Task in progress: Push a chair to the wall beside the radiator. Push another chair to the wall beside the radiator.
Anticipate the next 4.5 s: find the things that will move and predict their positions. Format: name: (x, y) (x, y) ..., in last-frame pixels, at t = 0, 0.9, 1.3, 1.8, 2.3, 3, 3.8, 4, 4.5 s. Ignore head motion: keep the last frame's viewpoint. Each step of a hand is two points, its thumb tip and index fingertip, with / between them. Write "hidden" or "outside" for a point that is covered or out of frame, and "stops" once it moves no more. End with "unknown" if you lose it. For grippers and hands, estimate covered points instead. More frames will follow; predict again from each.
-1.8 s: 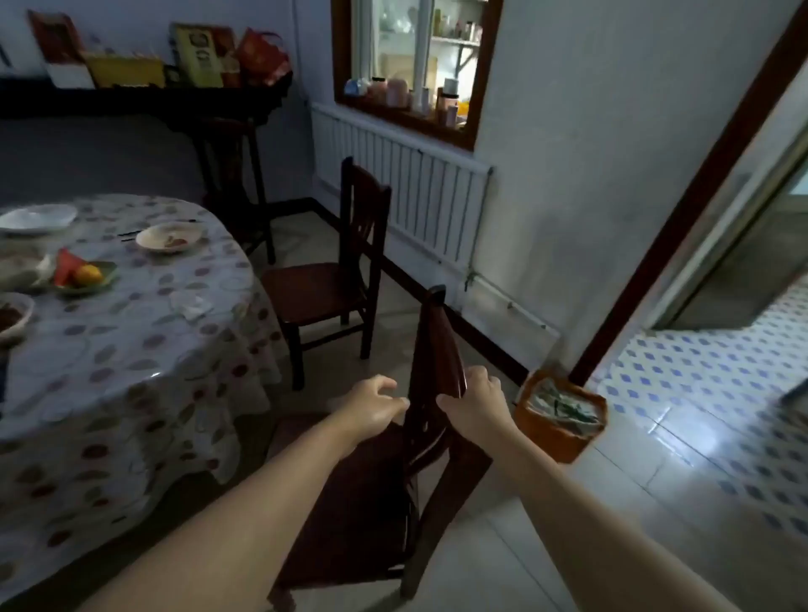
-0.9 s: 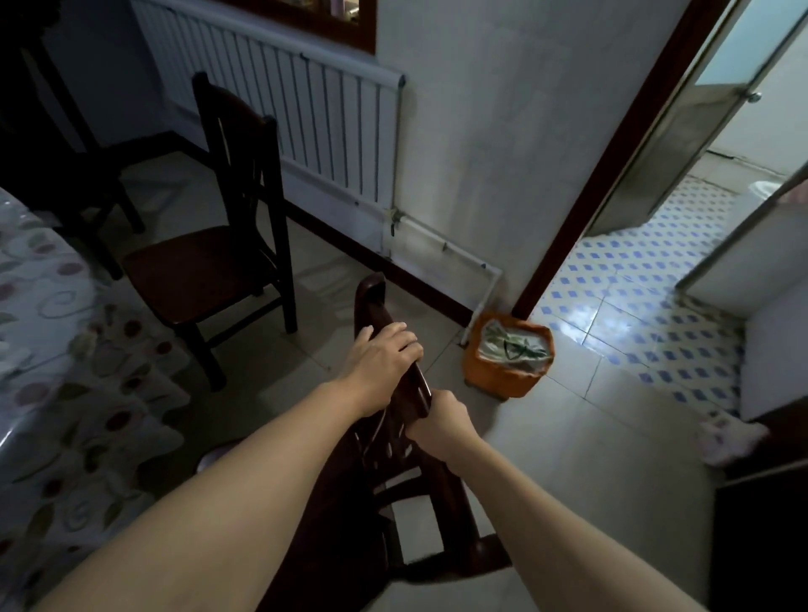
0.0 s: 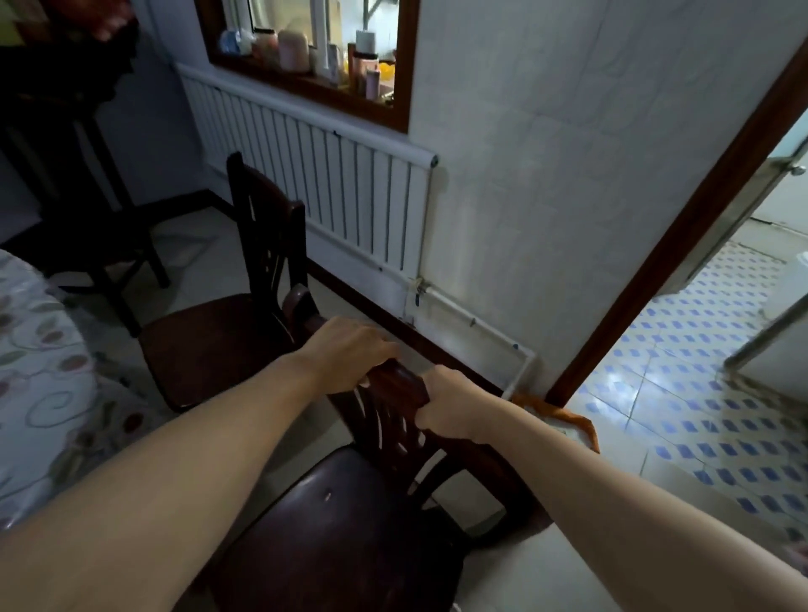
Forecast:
dark wooden chair: (379, 486) (469, 309) (472, 293) (473, 279) (479, 284) (480, 291) (471, 285) stops
left hand: (375, 375)/(396, 351) (472, 234)/(482, 226) (470, 220)/(480, 214) (476, 206)/(483, 201) (485, 208)/(493, 202) (495, 204)/(501, 200) (397, 207)/(402, 187) (353, 205)/(357, 182) (243, 216)/(244, 187)
right hand: (417, 415)/(413, 406) (505, 256)/(496, 255) (499, 238)/(492, 239) (505, 219)/(498, 220) (515, 217)/(511, 213) (519, 220)/(520, 213) (426, 214)/(430, 198) (382, 218)/(390, 205) (287, 217)/(299, 196)

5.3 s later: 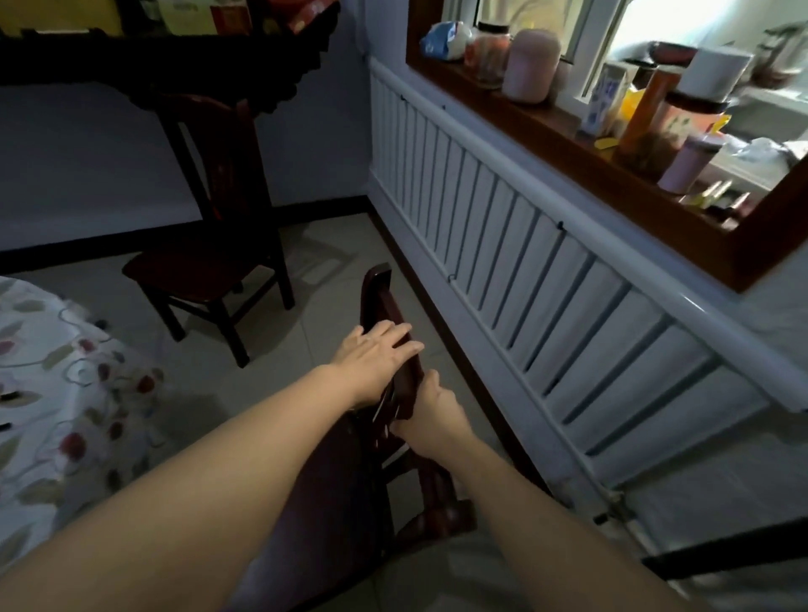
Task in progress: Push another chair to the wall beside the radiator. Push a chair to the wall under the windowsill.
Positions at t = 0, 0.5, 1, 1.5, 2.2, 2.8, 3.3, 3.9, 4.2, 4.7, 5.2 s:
dark wooden chair: (366, 473) (366, 467) (406, 424) (491, 405) (536, 415) (527, 418) (482, 282) stops
left hand: (376, 377)/(420, 334) (414, 341)/(416, 343) (434, 299)/(434, 301) (556, 281)/(555, 285) (625, 289)/(629, 288) (595, 303)/(631, 281) (490, 285)/(512, 249) (222, 253)/(227, 212) (147, 247)/(143, 208) (154, 169)/(143, 135) (144, 126)/(137, 98)
right hand: (394, 420)/(424, 380) (403, 398)/(424, 380) (443, 361)/(457, 339) (575, 335)/(583, 315) (660, 340)/(667, 334) (625, 357)/(671, 334) (533, 318)/(548, 290) (281, 265)/(294, 236) (214, 238)/(224, 212) (191, 161)/(202, 136) (175, 124)/(188, 99)

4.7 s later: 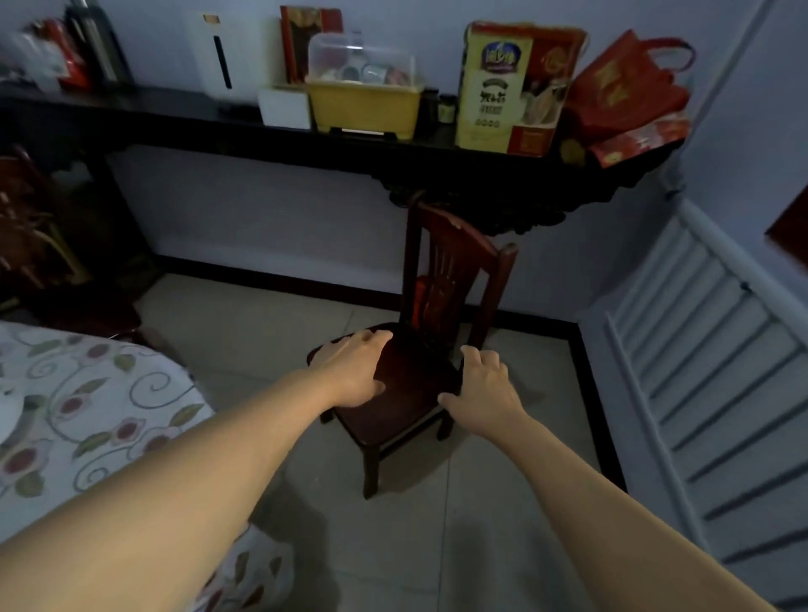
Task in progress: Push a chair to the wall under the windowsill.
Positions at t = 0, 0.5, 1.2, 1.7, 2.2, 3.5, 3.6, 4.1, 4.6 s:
dark wooden chair: (414, 353) (414, 353) (418, 334) (427, 342) (431, 349) (616, 458) (629, 466) (660, 493) (663, 493)
left hand: (384, 386)/(391, 325) (394, 280)/(400, 240) (433, 233)/(446, 204) (444, 228)/(455, 223) (450, 232)/(457, 232) (712, 345)/(725, 348) (734, 354)/(745, 357) (795, 398)/outside (806, 397)/outside
right hand: (438, 392)/(464, 345) (430, 287)/(457, 254) (452, 239)/(476, 217) (462, 244)/(474, 236) (464, 252)/(476, 242) (741, 393)/(765, 382) (770, 408)/(793, 396) outside outside

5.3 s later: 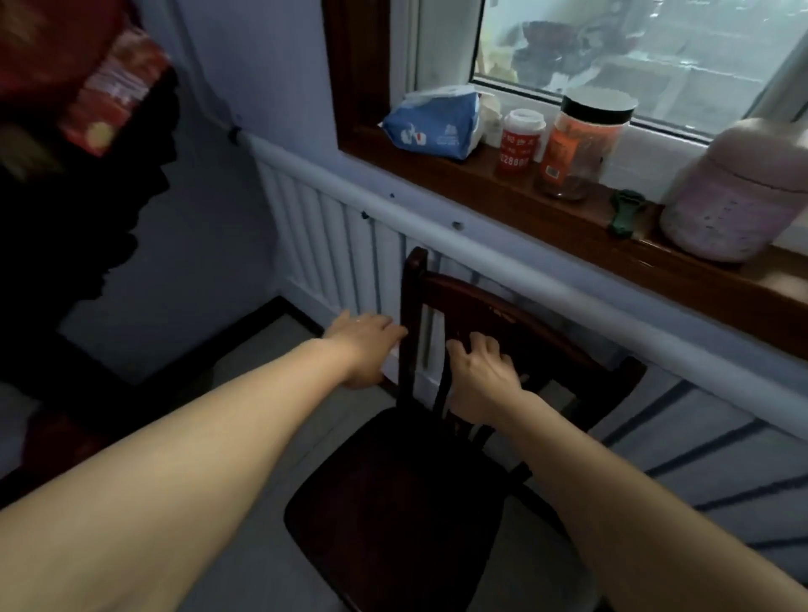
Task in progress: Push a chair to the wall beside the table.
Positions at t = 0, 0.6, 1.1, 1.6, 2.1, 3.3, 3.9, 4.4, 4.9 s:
left hand: (382, 369)/(408, 322) outside outside unknown
right hand: (446, 396)/(453, 344) (141, 534)/(125, 463) outside outside unknown

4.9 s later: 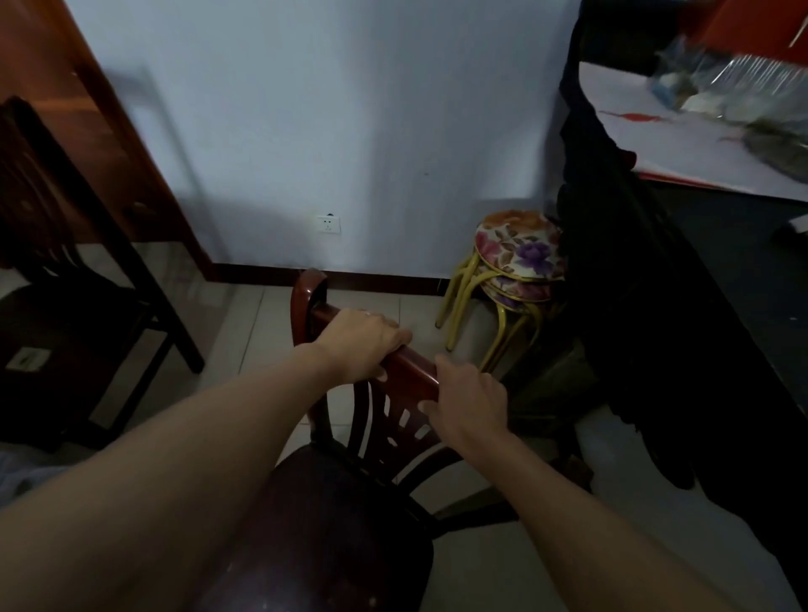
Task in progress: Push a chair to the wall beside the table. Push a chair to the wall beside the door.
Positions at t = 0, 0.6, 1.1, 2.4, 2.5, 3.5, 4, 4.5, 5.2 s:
dark wooden chair: (372, 480) (332, 405) (349, 312) (390, 229) (392, 227) (388, 226) (390, 226) (391, 225) (388, 199)
left hand: (391, 368)/(400, 345) (259, 303)/(274, 274) (278, 186)/(286, 158) (382, 90)/(382, 77) (384, 89)/(384, 76) (379, 75)/(385, 64) (381, 80)/(388, 65) (378, 92)/(386, 64) (253, 84)/(245, 54)
right hand: (414, 397)/(426, 370) (306, 308)/(299, 282) (331, 192)/(320, 165) (413, 95)/(405, 85) (414, 92)/(407, 82) (412, 98)/(407, 80) (414, 100)/(413, 84) (408, 104)/(411, 74) (290, 93)/(283, 65)

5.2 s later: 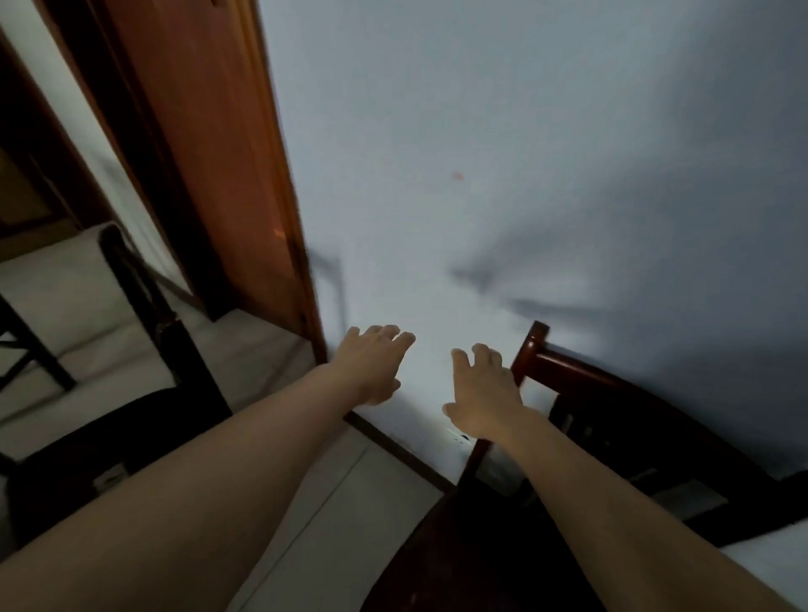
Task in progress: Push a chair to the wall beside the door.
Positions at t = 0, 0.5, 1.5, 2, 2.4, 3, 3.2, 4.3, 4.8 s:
dark wooden chair with seat sticker: (133, 423) (133, 423) (161, 381) (122, 392) (139, 405) (272, 373) (309, 366) (351, 355) (330, 358)
left hand: (400, 375)/(412, 328) (158, 366)/(171, 306) (144, 284)/(161, 267) (117, 281)/(136, 284) (132, 296)/(151, 295) (282, 270)/(292, 271) (329, 265)/(340, 266) (375, 259)/(391, 257) (320, 299)/(338, 261)
right hand: (445, 400)/(456, 351) (208, 394)/(226, 336) (154, 309)/(166, 300) (126, 333)/(127, 316) (145, 347)/(153, 314) (324, 320)/(314, 301) (370, 313)/(358, 297) (407, 293)/(409, 281) (345, 311)/(351, 279)

